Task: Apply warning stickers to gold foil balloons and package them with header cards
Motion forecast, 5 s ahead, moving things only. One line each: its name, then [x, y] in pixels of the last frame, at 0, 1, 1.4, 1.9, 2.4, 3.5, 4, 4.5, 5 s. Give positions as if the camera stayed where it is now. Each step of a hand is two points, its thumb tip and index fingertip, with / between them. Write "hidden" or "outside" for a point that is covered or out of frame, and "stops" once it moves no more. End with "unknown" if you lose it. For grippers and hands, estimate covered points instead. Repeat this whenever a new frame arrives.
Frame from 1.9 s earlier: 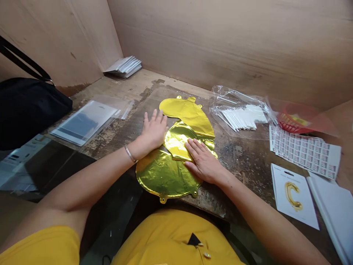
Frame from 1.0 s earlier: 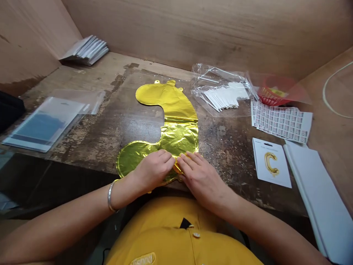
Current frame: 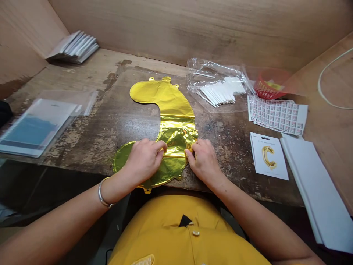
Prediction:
gold foil balloon: [176, 144] [177, 157] [177, 151] [177, 149] [178, 147] [330, 157] [309, 161] [326, 168] [334, 175]
header card with gold letter C: [269, 156] [269, 156] [269, 156] [269, 156] [269, 156] [269, 156] [269, 156] [250, 157] [261, 158]
left hand: [163, 150]/[165, 150] [171, 163]/[178, 156] [158, 161]/[168, 149] [165, 158]/[168, 157] [164, 152]/[167, 144] [225, 137]/[238, 127] unknown
right hand: [187, 149]/[190, 155] [188, 160]/[180, 158] [196, 162]/[184, 157] [191, 158]/[189, 160] [187, 151]/[191, 156] [316, 164]/[303, 161] [327, 182]/[295, 169] [341, 188]/[310, 180] [326, 180]/[307, 176]

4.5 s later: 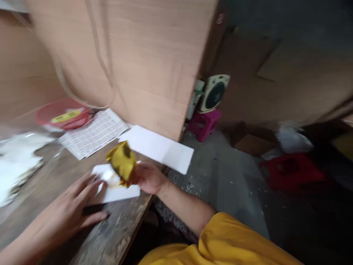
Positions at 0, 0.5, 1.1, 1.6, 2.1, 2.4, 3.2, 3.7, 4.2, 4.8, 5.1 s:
gold foil balloon: [122, 162] [136, 155] hidden hidden hidden hidden hidden hidden hidden hidden hidden
header card with gold letter C: [115, 185] [123, 173] outside outside outside outside hidden outside outside outside outside
left hand: [107, 207]/[109, 176] [99, 188]/[107, 180] unknown
right hand: [136, 167]/[134, 172] [136, 163]/[134, 167] outside outside outside outside unknown

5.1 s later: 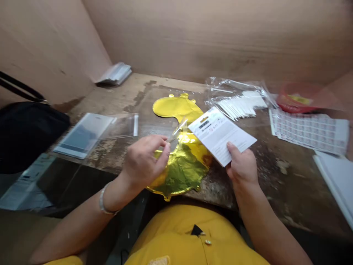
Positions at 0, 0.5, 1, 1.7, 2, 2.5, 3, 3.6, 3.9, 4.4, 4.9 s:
header card with gold letter C: [222, 135] [247, 166] [237, 162] [240, 162] [243, 162] [230, 173] [222, 180] [218, 177] [219, 168] [215, 169] [205, 160]
clear plastic sleeve: [174, 138] [180, 157] [179, 156] [183, 156] [184, 155] [185, 158] [184, 155] [189, 159] [196, 151] [200, 152] [202, 155]
left hand: [168, 146]/[168, 147] [194, 167]/[196, 153] [195, 169]/[196, 152] [201, 162]/[200, 158] [199, 157]/[200, 159] [200, 156]/[201, 157] [198, 171]/[202, 154] [197, 176]/[203, 160] [201, 165]/[205, 142] [202, 155]/[195, 151] [203, 155]/[197, 150]
right hand: [229, 141]/[228, 137] [252, 169]/[247, 165] [247, 167]/[243, 163] [249, 168]/[244, 164] [250, 168]/[245, 163] [241, 176]/[234, 170] [232, 184]/[224, 180] [227, 178]/[220, 176] [231, 172]/[220, 166] [231, 186]/[224, 186] [220, 177]/[218, 183]

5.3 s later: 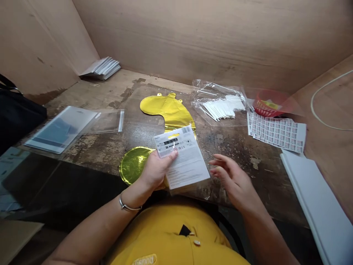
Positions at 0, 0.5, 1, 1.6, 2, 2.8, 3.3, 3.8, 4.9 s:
header card with gold letter C: [181, 157] [191, 154] [189, 155] [182, 148] [176, 148] [174, 143] [174, 142] [172, 144] [170, 145]
clear plastic sleeve: [181, 157] [191, 154] [189, 155] [182, 151] [177, 149] [174, 145] [174, 145] [172, 146] [170, 146]
white straw: hidden hidden hidden hidden hidden [221, 119] [203, 160] hidden hidden
left hand: [180, 152]/[178, 147] [191, 177]/[190, 170] [195, 177]/[193, 171] [182, 169]/[179, 163] [175, 171]/[179, 148] [182, 159]/[181, 150] [186, 154]/[175, 157] [181, 164]/[181, 136] [173, 161]/[175, 147]
right hand: [214, 168]/[210, 161] [202, 158]/[197, 157] [194, 176]/[188, 173] [196, 155]/[190, 162] [185, 155]/[193, 164] [224, 123]/[222, 122] [212, 167]/[215, 172] [192, 164]/[192, 165] [187, 172]/[181, 167]

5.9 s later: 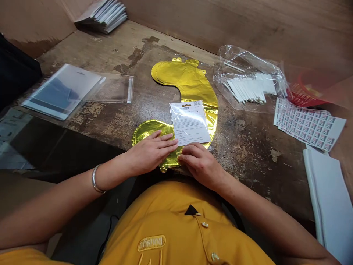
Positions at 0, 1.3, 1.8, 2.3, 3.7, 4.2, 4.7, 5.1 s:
header card with gold letter C: [190, 123] [191, 127] [192, 127] [191, 128] [191, 112] outside outside hidden
clear plastic sleeve: [190, 124] [191, 129] [192, 129] [191, 129] [191, 112] outside outside hidden
left hand: [168, 153]/[180, 148] [178, 150]/[179, 152] [192, 150]/[192, 147] [189, 151]/[190, 150] [189, 136]/[204, 119] outside unknown

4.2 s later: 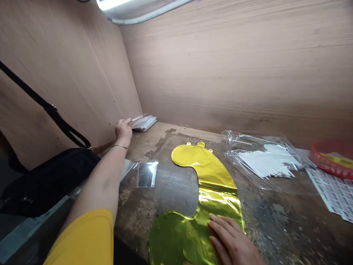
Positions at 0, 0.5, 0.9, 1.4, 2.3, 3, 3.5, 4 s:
header card with gold letter C: [138, 119] [155, 119] hidden hidden hidden hidden hidden hidden
clear plastic sleeve: [138, 119] [155, 119] hidden hidden hidden hidden hidden hidden
right hand: [213, 234]/[206, 223] [216, 228]/[207, 217] [241, 250]/[231, 242] unknown

